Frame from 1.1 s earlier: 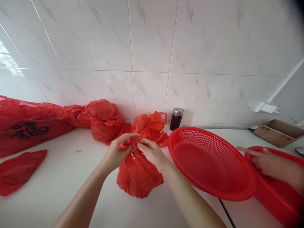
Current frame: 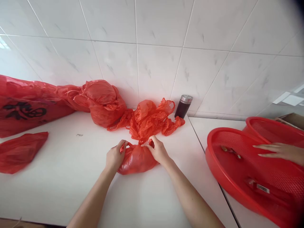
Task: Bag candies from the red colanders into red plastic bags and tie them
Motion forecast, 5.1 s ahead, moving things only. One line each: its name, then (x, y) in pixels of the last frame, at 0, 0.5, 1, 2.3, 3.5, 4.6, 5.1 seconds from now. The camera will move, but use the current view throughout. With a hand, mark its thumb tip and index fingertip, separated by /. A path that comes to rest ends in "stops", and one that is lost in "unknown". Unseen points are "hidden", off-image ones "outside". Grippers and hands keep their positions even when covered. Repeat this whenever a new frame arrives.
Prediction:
red plastic bag: (137, 160) (139, 156) (140, 162) (139, 170) (34, 161) hidden (32, 169)
left hand: (125, 144)/(128, 146) (127, 146)/(130, 145) (136, 151)/(136, 148) (135, 161)/(135, 158) (17, 160)/(12, 159) unknown
right hand: (147, 144)/(150, 144) (150, 144)/(149, 144) (146, 154)/(146, 149) (164, 138)/(164, 129) (171, 134)/(172, 135) stops

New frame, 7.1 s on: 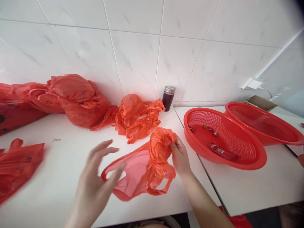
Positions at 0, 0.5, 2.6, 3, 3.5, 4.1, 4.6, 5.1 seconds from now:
red plastic bag: (145, 166) (142, 164) (161, 185) (160, 174) (156, 175) (157, 175) (157, 174) (155, 176)
large red candy packet with yellow characters: (223, 152) (223, 152) (189, 145) (174, 135) (159, 170) stops
pink and gold wrapped candy: hidden hidden hidden hidden (204, 139) (204, 141) (181, 139) (159, 167)
small red wrapped candy: hidden hidden hidden hidden (205, 144) (205, 144) (205, 144) (196, 149)
left hand: (122, 162)/(118, 150) (130, 156)/(129, 157) (134, 176)/(133, 154) (139, 167)/(134, 149) (138, 172)/(134, 151) (136, 175)/(132, 154) (136, 173)/(132, 154) (135, 175)/(130, 155)
right hand: (170, 140)/(166, 138) (175, 149)/(171, 143) (189, 154)/(184, 143) (176, 138)/(173, 131) (179, 180)/(168, 180) (207, 149)/(206, 146) (185, 140)/(180, 134) (199, 154)/(196, 151)

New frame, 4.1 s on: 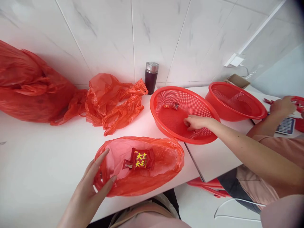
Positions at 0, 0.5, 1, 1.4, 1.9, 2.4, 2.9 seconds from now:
pink and gold wrapped candy: (187, 123) (164, 125) (142, 156) stops
small red wrapped candy: (189, 128) (189, 128) (180, 132) (177, 130) (165, 132) (155, 150) (155, 150)
right hand: (190, 130)/(189, 127) (168, 127)/(162, 120) (183, 137)/(180, 134) (181, 135)/(174, 132) (166, 135)/(164, 129) (173, 111)/(172, 103) (167, 105)/(165, 105)

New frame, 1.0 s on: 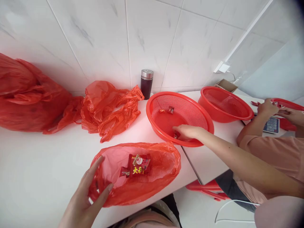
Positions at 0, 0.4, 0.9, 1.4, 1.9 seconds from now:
small red wrapped candy: (176, 135) (173, 134) (161, 136) (152, 155) (152, 155)
right hand: (179, 140)/(176, 137) (177, 139)/(171, 136) (162, 139)/(160, 133) (169, 115)/(167, 107) (162, 110)/(161, 110)

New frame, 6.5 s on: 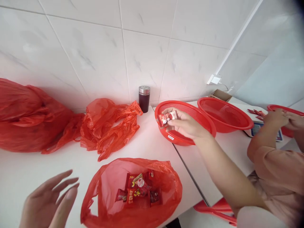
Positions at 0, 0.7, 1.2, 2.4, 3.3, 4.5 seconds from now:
red and white candy packet: (168, 117) (129, 146) (126, 151) (130, 147) (129, 150) (127, 144)
right hand: (168, 122)/(164, 114) (126, 135)/(131, 142) (122, 139)/(130, 144) (126, 136)/(137, 144) (127, 149)/(122, 150) (121, 152)/(119, 141)

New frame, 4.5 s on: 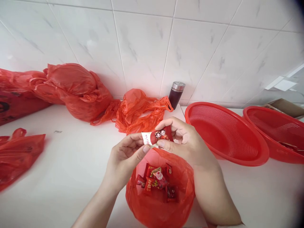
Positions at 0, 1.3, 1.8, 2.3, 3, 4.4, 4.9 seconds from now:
red plastic bag: (160, 191) (159, 183) (134, 170) (127, 156) (99, 194) (125, 180) (124, 186)
large red candy packet with yellow characters: (154, 178) (154, 178) hidden hidden hidden hidden (121, 171)
pink and gold wrapped candy: (159, 175) (159, 175) hidden hidden hidden hidden (135, 173)
dark red wrapped candy: (172, 193) (172, 193) hidden hidden hidden hidden (154, 175)
red and white candy packet: (157, 136) (217, 140) (217, 140) (217, 140) hidden hidden hidden
right hand: (157, 142)/(156, 131) (188, 189)/(184, 162) (218, 117)/(215, 98) (198, 100)/(196, 85) (74, 112)/(64, 103) (119, 166)/(114, 154) (190, 209)/(191, 199)

